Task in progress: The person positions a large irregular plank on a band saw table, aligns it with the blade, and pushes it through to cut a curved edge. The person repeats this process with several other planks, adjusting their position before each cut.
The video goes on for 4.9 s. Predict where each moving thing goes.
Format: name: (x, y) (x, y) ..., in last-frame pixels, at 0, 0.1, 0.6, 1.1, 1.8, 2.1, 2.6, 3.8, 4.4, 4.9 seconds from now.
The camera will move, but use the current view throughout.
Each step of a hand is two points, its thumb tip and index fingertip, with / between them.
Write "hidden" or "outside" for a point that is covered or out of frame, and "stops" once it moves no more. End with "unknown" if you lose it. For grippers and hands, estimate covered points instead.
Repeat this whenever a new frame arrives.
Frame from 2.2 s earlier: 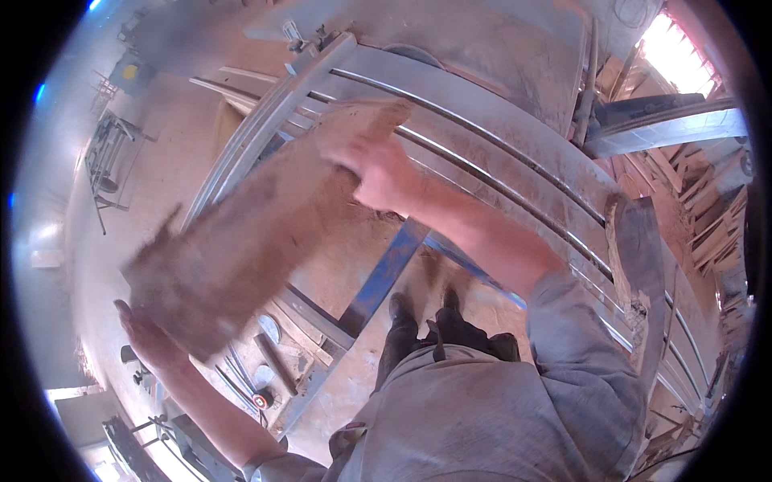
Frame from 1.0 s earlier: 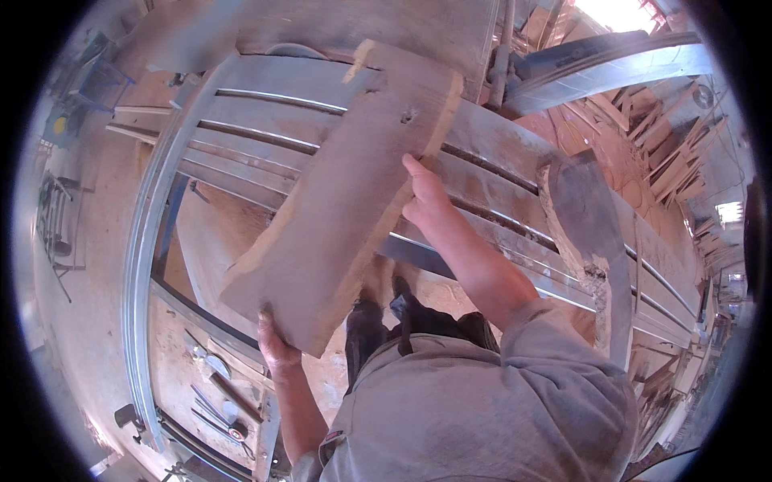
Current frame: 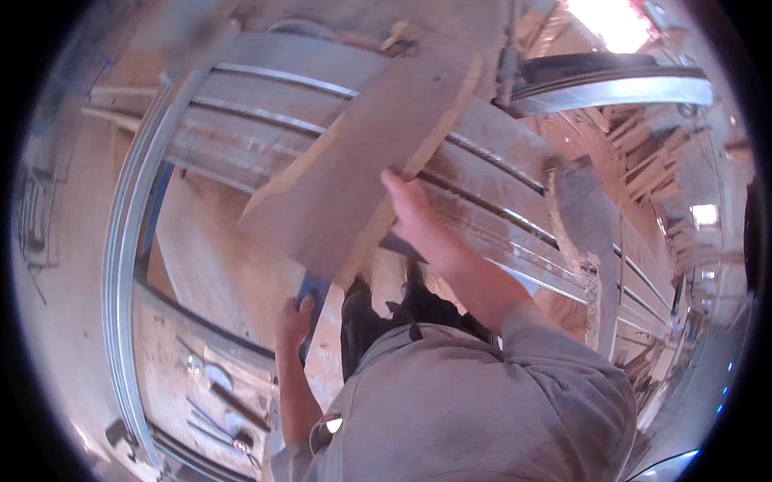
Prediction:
large live-edge wooden plank: (356, 169) (349, 161) (312, 130) (264, 107) (232, 103) (230, 97) (222, 109) (237, 100) stops
metal sliding saw table with fence: (428, 181) (422, 174) (410, 174) (390, 159) (367, 120) (367, 120) (367, 120) (349, 100) stops
left hand: (309, 297)/(301, 303) (307, 298)/(298, 306) (310, 303)/(298, 310) (290, 292)/(292, 293) (194, 186)/(202, 186) (193, 184)/(199, 183) (197, 185)/(203, 185) (179, 140)/(147, 133) stops
right hand: (386, 171)/(379, 174) (379, 168)/(372, 170) (342, 135)/(339, 149) (285, 113)/(290, 124) (253, 101)/(251, 120) (250, 103)/(254, 127) (255, 107)/(260, 122) (226, 101)/(233, 91) stops

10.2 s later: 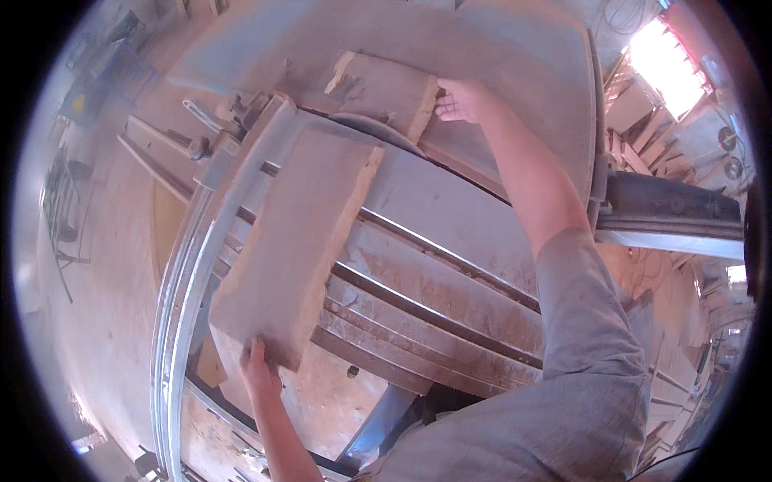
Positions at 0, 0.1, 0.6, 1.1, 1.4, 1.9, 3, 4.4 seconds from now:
large live-edge wooden plank: (296, 239) (304, 252) (306, 273) (293, 312) (293, 312) (293, 312) hidden hidden
short wood offcut with ragged bark edge: (386, 94) (384, 92) (445, 79) (500, 191) (314, 460) outside outside outside
left hand: (257, 337)/(259, 328) (270, 360)/(270, 351) (286, 377)/(285, 368) (305, 434)/(293, 416) outside/(287, 477) outside outside outside
right hand: (436, 81)/(440, 92) (425, 78)/(430, 88) (489, 63)/(487, 65) (536, 229)/(509, 232) (348, 467)/(330, 479) outside outside (336, 399)/(339, 388)

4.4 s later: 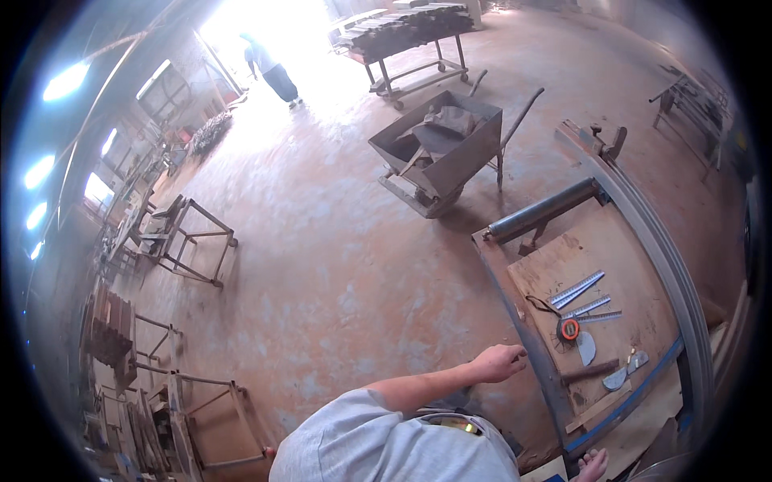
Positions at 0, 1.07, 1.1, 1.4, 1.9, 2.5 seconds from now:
left hand: (524, 365)/(523, 355) (505, 382)/(503, 369) (504, 383)/(502, 370) (495, 385)/(492, 373) (481, 388)/(478, 376) (472, 390)/(470, 377)
right hand: (605, 449)/(600, 447) (586, 451)/(587, 452) stops

